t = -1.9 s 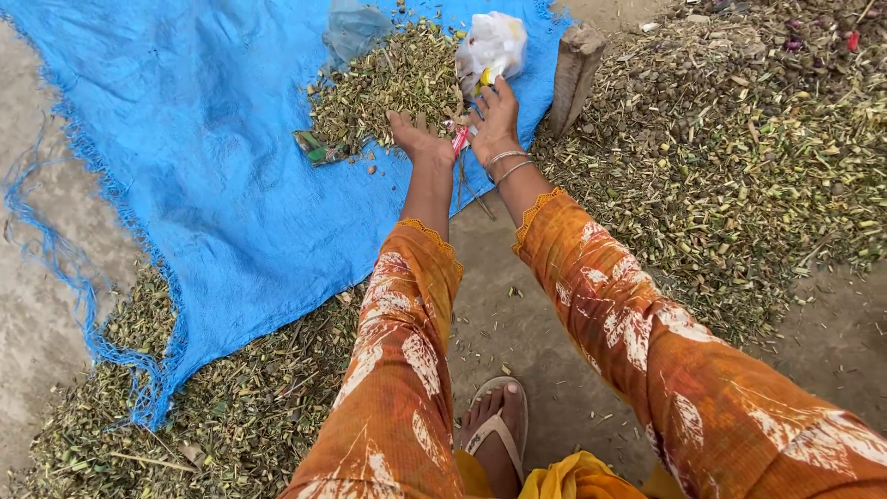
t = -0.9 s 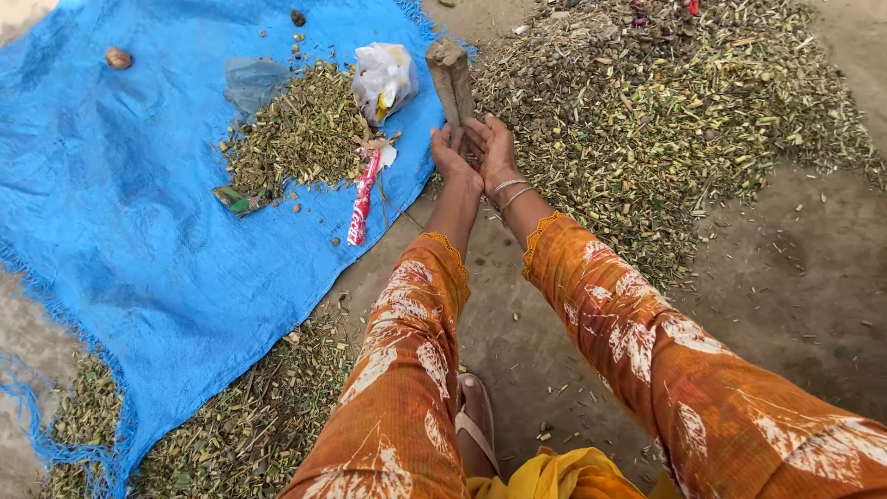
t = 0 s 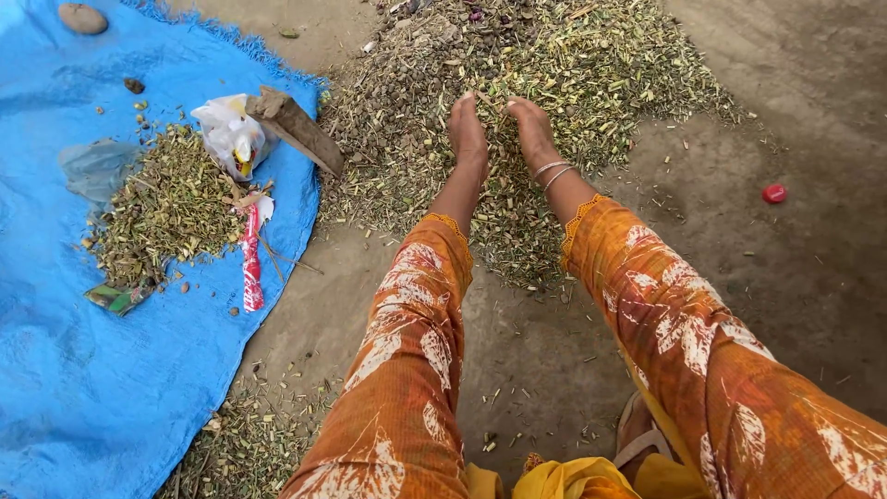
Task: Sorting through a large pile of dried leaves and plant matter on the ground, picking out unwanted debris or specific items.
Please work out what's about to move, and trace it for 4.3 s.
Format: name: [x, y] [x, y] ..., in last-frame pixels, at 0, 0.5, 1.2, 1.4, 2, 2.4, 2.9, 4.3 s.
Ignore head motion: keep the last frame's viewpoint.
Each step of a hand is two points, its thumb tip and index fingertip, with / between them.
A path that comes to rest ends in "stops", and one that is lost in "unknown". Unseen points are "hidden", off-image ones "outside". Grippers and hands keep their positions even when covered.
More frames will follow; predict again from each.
left hand: [467, 93]/[470, 92] [432, 68]/[411, 59] [482, 50]/[465, 36] [540, 55]/[533, 40] [440, 78]/[425, 69] [531, 77]/[526, 63] [477, 114]/[444, 97] [498, 109]/[473, 83]
right hand: [509, 103]/[505, 97] [578, 58]/[592, 46] [545, 77]/[557, 49] [550, 75]/[557, 52] [553, 84]/[561, 54] [558, 86]/[562, 57] [628, 46]/[658, 13] [536, 68]/[543, 43]

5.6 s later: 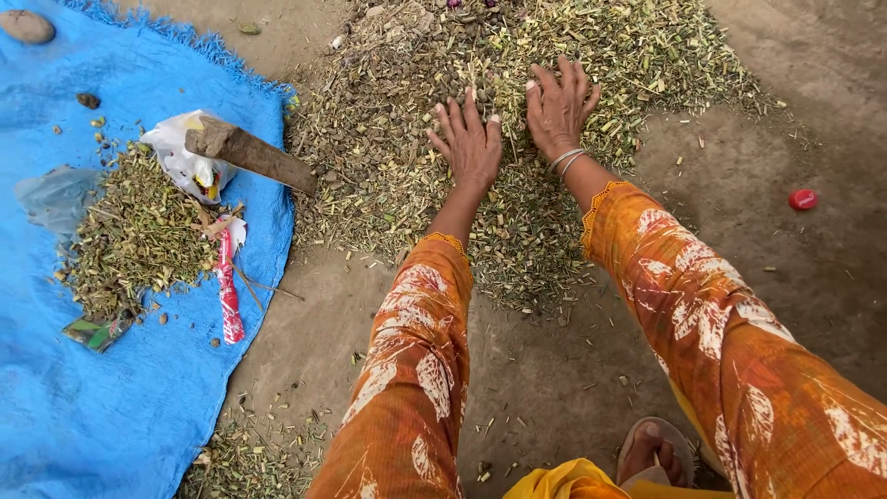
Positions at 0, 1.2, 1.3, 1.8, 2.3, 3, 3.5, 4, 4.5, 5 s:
handful of chopped dried plant matter: hidden hidden hidden [483, 88] [470, 110] [426, 121] [371, 136] [278, 142] [194, 187] [142, 214]
left hand: [490, 118]/[462, 92] [484, 120]/[462, 97] [487, 118]/[471, 97] [481, 107]/[474, 85] [434, 104]/[451, 80] [378, 114]/[399, 86] [321, 132]/[339, 103] [224, 143]/[240, 111] [151, 198]/[154, 161] [105, 242]/[114, 208]
right hand: [528, 87]/[531, 66] [508, 90]/[520, 68] [494, 100]/[498, 79] [484, 90]/[479, 79] [498, 69]/[475, 68] [453, 78]/[423, 77] [392, 93]/[361, 94] [291, 93]/[257, 102] [189, 141]/[160, 150] [136, 166]/[137, 168]

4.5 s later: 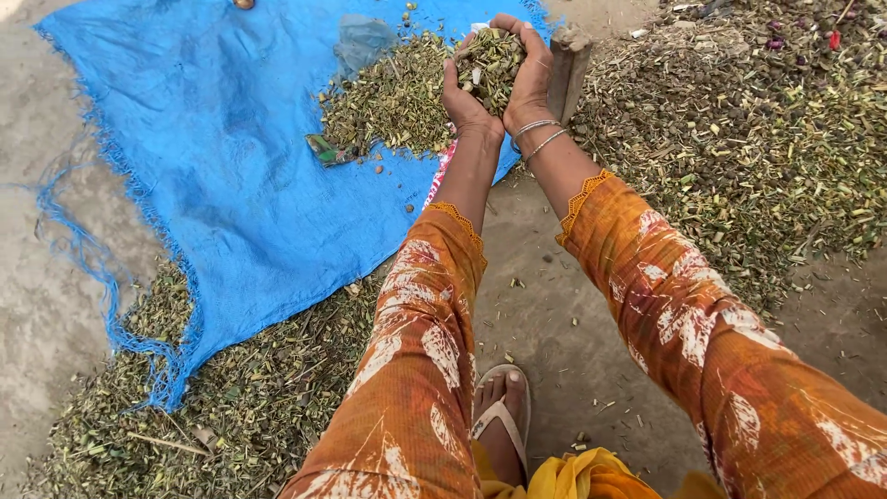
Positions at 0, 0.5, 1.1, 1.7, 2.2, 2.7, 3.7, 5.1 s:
handful of chopped dried plant matter: [489, 67] [418, 70] hidden hidden hidden hidden hidden hidden
left hand: [448, 58]/[471, 29] [380, 77]/[400, 55] [367, 92]/[391, 97] [430, 100]/[445, 105] [514, 108]/[531, 117] [606, 124]/[605, 127] [754, 111]/[744, 84] [769, 68]/[776, 36]
right hand: [526, 23]/[499, 19] [450, 27]/[439, 30] [449, 41]/[437, 65] [446, 97]/[446, 107] [520, 110]/[508, 129] [615, 128]/[599, 140] [777, 140]/[806, 112] [820, 143]/[860, 91]

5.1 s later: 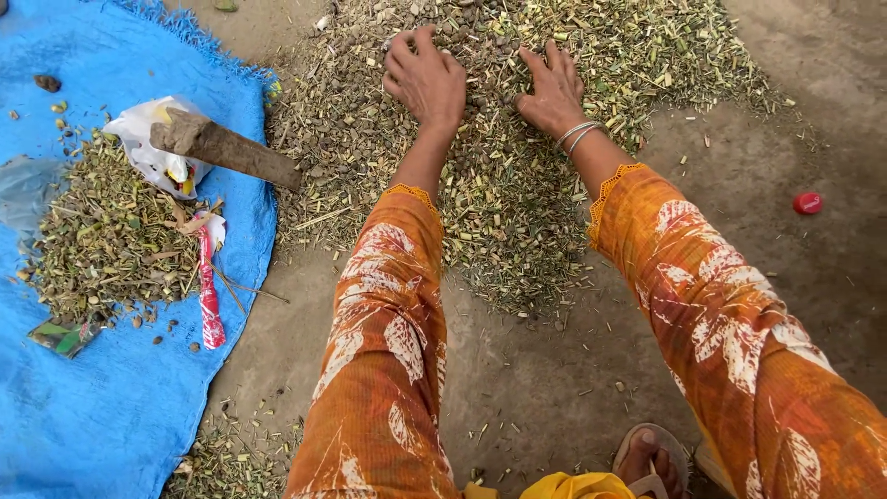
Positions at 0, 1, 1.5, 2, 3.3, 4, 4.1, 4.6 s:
handful of chopped dried plant matter: hidden hidden hidden hidden [463, 100] [452, 114] [448, 113] [430, 119]
left hand: [444, 58]/[431, 29] [480, 110]/[455, 72] [484, 120]/[456, 80] [481, 123]/[457, 85] [448, 101]/[448, 86] [409, 115]/[428, 84] [406, 116]/[422, 84] [377, 124]/[396, 86]
right hand: [521, 103]/[523, 46] [550, 86]/[546, 46] [558, 62]/[561, 4] [513, 81]/[483, 55] [476, 100]/[463, 69] [474, 73]/[451, 73] [476, 72]/[452, 68] [459, 80]/[437, 70]

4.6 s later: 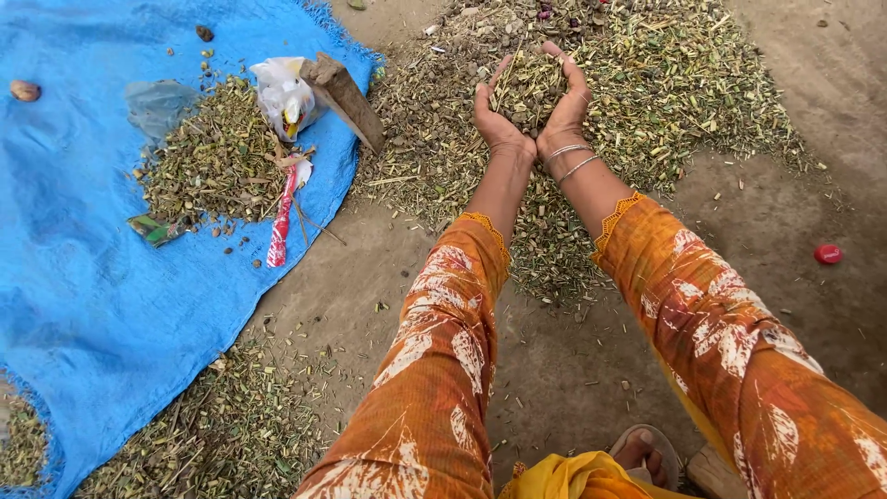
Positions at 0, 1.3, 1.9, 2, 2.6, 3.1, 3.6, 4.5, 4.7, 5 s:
handful of chopped dried plant matter: [529, 89] [385, 48] [269, 85] [265, 95] [243, 97] [243, 122] [244, 117] hidden hidden hidden
left hand: [479, 84]/[506, 53] [325, 47]/[340, 17] [223, 101]/[228, 58] [222, 111]/[227, 69] [209, 115]/[226, 92] [222, 127]/[209, 124] [255, 138]/[217, 104] [314, 140]/[292, 117] [352, 145]/[334, 125] [418, 145]/[406, 125]
right hand: [568, 55]/[549, 43] outside [289, 38]/[265, 35] [282, 48]/[258, 43] [259, 56]/[244, 59] [262, 108]/[256, 103] [267, 126]/[235, 98] [308, 139]/[285, 112] [351, 147]/[327, 119] [422, 144]/[399, 121]

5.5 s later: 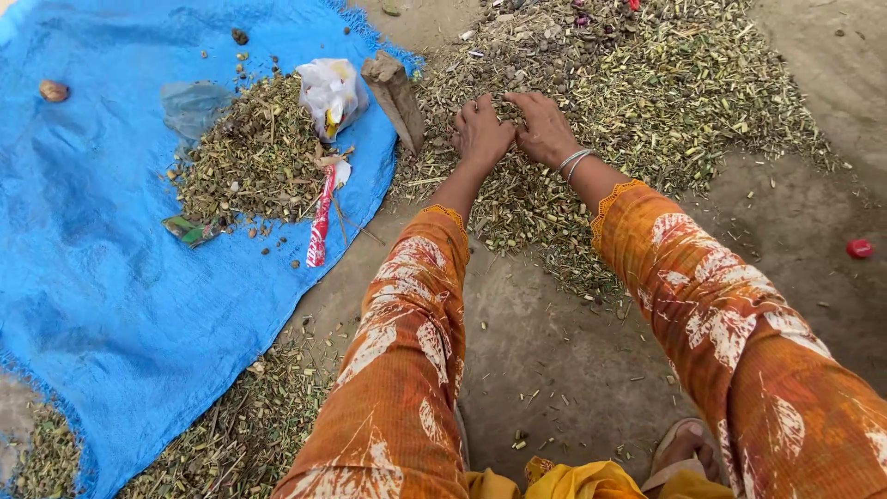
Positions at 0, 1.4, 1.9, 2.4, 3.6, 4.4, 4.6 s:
clump of dirt and dried plant bits: hidden hidden hidden hidden [589, 93] [564, 114] [562, 115]
left hand: [509, 126]/[486, 94] [514, 66]/[495, 29] [562, 68]/[557, 31] [541, 50]/[523, 1] [578, 111]/[574, 78] [549, 131]/[546, 107] [546, 126]/[536, 102]
right hand: [519, 128]/[508, 93] [570, 111]/[560, 59] [586, 83]/[577, 47] [592, 67]/[594, 6] [601, 109]/[591, 78] [587, 126]/[571, 93] [579, 115]/[576, 85]

